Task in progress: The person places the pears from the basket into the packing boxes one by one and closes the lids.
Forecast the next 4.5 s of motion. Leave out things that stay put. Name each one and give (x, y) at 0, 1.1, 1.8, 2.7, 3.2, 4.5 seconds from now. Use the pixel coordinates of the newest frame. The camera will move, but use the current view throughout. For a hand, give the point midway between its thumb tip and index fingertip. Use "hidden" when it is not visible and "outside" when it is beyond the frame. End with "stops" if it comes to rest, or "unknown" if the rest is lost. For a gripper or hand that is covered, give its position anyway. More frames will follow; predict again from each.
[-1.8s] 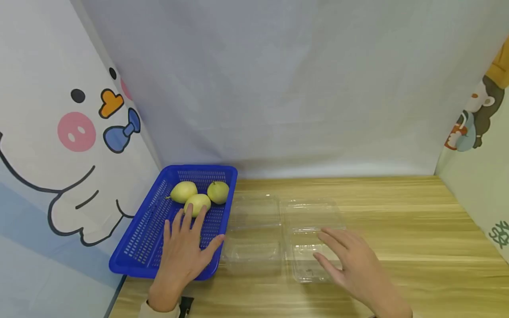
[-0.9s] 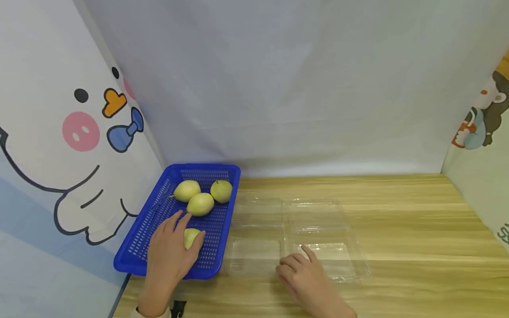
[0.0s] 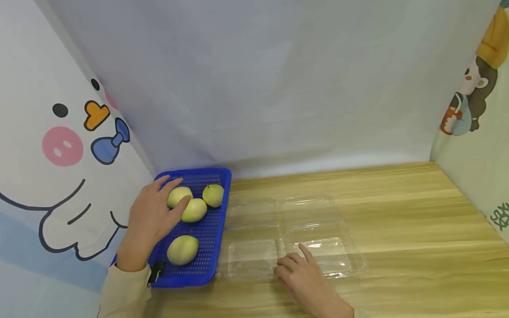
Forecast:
left hand: (186, 187) (199, 210) (201, 205) stops

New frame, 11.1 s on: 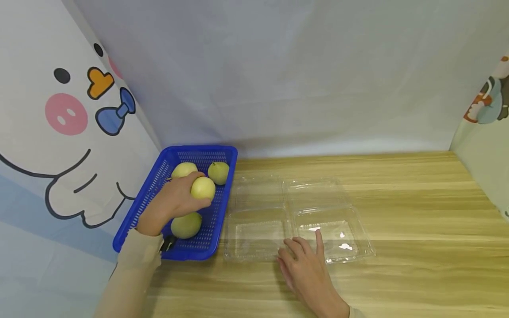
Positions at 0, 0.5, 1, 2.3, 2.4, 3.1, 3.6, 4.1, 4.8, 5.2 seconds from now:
pale yellow pear: (201, 190) (201, 190) (206, 192) (217, 201) (218, 201) (222, 207) (227, 211) (232, 215) (241, 224) (244, 228)
left hand: (206, 185) (206, 186) (210, 187) (220, 195) (220, 195) (225, 201) (231, 205) (235, 210) (242, 219) (245, 222)

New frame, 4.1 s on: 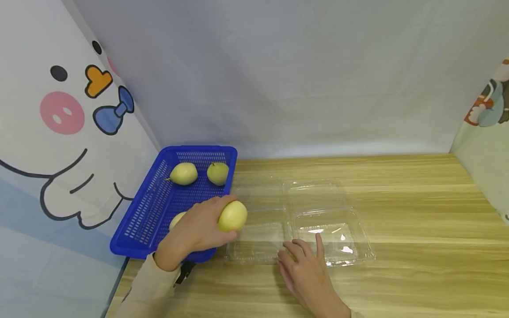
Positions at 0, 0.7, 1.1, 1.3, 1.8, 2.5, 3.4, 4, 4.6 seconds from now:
pale yellow pear: (232, 216) (241, 225) (243, 230) (244, 230) (247, 232) (247, 234) (245, 237) stops
left hand: (235, 211) (242, 220) (245, 224) (245, 224) (249, 227) (249, 229) (247, 234) stops

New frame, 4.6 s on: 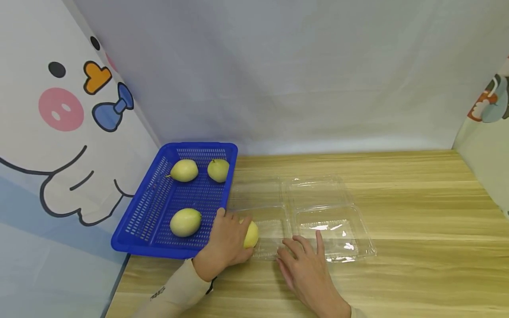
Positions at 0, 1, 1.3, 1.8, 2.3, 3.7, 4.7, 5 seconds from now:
left hand: (247, 230) (254, 226) (258, 219) (257, 209) (249, 205) (219, 187) (211, 195) (210, 200)

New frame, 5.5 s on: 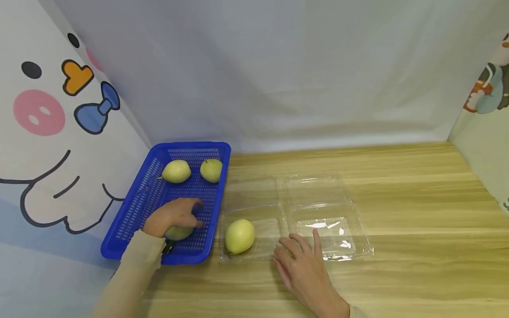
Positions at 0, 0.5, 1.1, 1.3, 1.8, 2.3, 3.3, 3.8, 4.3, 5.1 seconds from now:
pale yellow pear: (178, 227) (178, 228) (178, 228) (177, 227) (180, 221) (181, 217) (183, 209) (180, 206) (180, 205) (181, 196)
left hand: (203, 213) (196, 220) (191, 223) (192, 222) (193, 216) (194, 212) (195, 204) (193, 200) (194, 199) (195, 192)

